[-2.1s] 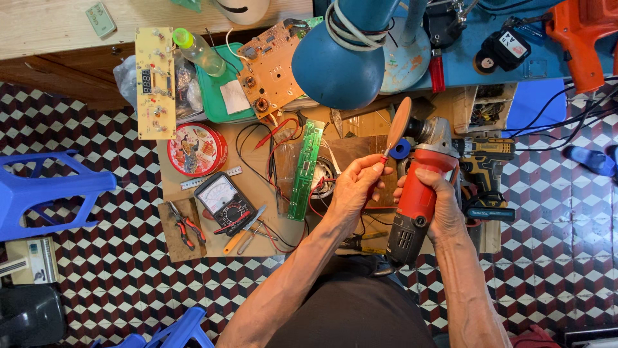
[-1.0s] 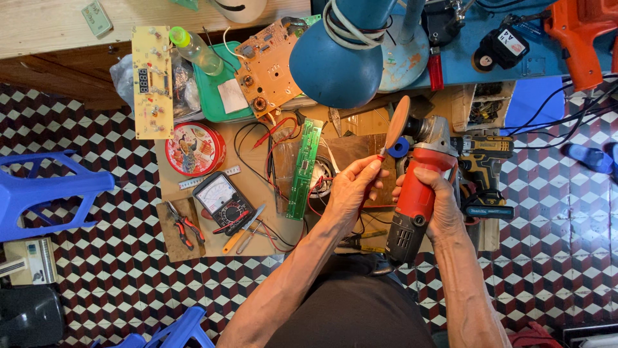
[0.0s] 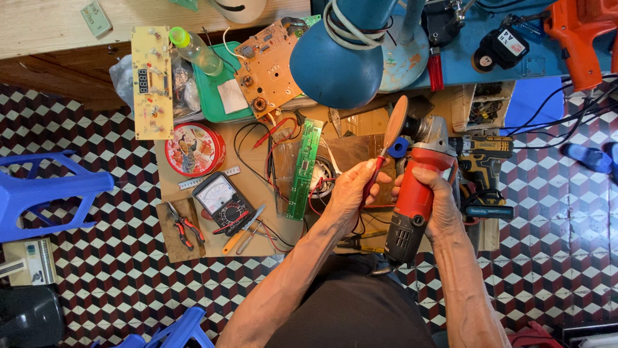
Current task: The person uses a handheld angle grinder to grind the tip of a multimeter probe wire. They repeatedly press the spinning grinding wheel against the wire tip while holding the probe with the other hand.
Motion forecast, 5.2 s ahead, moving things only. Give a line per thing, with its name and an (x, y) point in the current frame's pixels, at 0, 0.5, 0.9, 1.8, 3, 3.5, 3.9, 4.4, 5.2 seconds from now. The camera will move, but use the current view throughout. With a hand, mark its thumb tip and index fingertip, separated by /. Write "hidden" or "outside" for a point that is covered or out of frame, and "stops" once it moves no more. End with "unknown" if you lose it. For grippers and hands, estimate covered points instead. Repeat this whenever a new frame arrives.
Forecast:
red multimeter probe: (373, 177) (374, 178) (373, 179) (374, 180) (333, 156) (332, 157) (334, 160) (336, 158) (358, 166)
left hand: (370, 162)/(386, 163) (373, 163)/(385, 163) (376, 166)/(383, 161) (380, 169)/(384, 163) (332, 137)/(341, 123) (325, 136)/(333, 121) (328, 138)/(338, 121) (333, 137)/(343, 120) (358, 155)/(362, 137)

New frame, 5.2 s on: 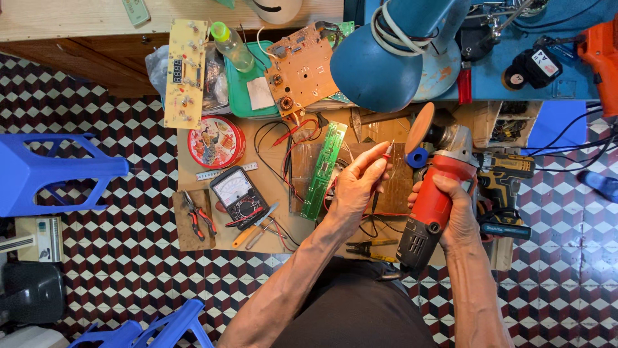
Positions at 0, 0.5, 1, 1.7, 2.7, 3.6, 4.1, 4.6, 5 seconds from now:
red angle grinder: (438, 191) (436, 191) (436, 194) (436, 195) (441, 195) (442, 195) (445, 197) (447, 203) (447, 203)
red multimeter probe: (380, 174) (386, 181) (387, 184) (388, 186) (378, 181) (360, 155) stops
left hand: (381, 163)/(386, 146) (398, 170)/(398, 158) (397, 172)/(398, 160) (398, 175)/(398, 162) (382, 169)/(384, 158) (355, 141)/(366, 120) (354, 140)/(368, 121) (361, 146)/(367, 127) (364, 145)/(368, 129)
right hand: (438, 178)/(429, 174) (437, 181)/(427, 173) (437, 182)/(426, 176) (438, 184)/(425, 179) (442, 182)/(433, 176) (443, 184)/(437, 174) (441, 189)/(434, 186) (441, 195)/(437, 187) (440, 195)/(435, 189)

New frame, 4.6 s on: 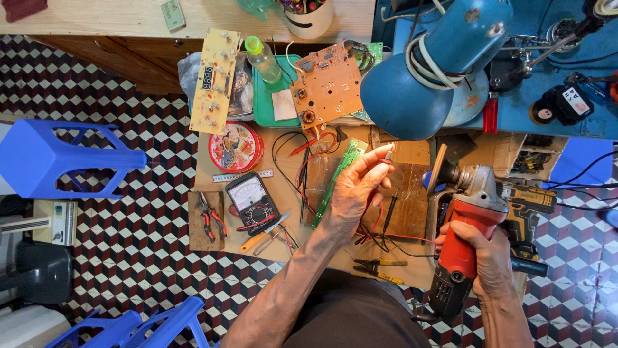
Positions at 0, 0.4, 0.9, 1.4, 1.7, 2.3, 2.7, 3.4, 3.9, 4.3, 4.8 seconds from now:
red angle grinder: (464, 234) (464, 234) (465, 231) (465, 225) (461, 220) (458, 222) (457, 222) (457, 222) (458, 223) stops
red multimeter probe: (379, 178) (377, 178) (377, 178) (386, 183) (405, 199) (408, 205) (409, 205) (407, 205) (406, 206) (400, 198) (401, 201)
left hand: (383, 170)/(390, 151) (386, 170)/(391, 153) (390, 170)/(391, 151) (395, 172)/(401, 156) (418, 193)/(420, 178) (422, 197)/(421, 186) (422, 196)/(422, 185) (419, 196)/(421, 185) (416, 194)/(418, 183) (401, 182)/(411, 171) (406, 187)/(411, 175)
right hand: (459, 225)/(455, 216) (458, 226)/(453, 218) (458, 222)/(453, 217) (466, 211)/(458, 205) (464, 209)/(457, 199) (461, 210)/(455, 201) (460, 212)/(452, 202) (459, 212)/(453, 200) (460, 212)/(453, 202) (464, 214)/(457, 204) (464, 215)/(458, 204)

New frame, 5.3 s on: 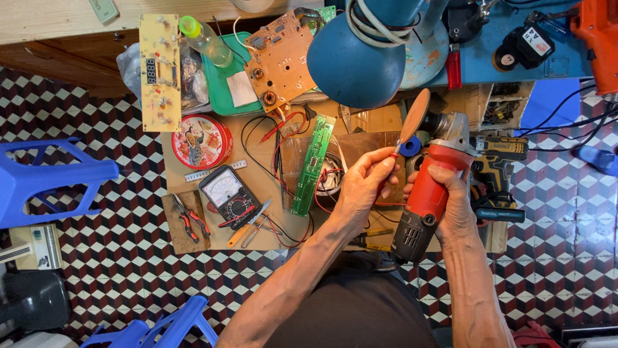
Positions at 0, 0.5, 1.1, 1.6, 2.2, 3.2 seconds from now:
red angle grinder: (432, 181) (430, 181) (430, 183) (436, 187) (497, 218) (523, 320)
red multimeter probe: (385, 174) (384, 173) (383, 174) (378, 175) (401, 261) hidden
left hand: (388, 162)/(394, 151) (392, 161)/(394, 152) (393, 162)/(391, 152) (386, 162)/(389, 142) (413, 285)/(424, 239) (402, 178)/(384, 144)
right hand: (434, 170)/(427, 161) (430, 171)/(424, 161) (432, 171)/(424, 162) (438, 174)/(432, 163) (511, 205)/(487, 199) (543, 320)/(527, 298)

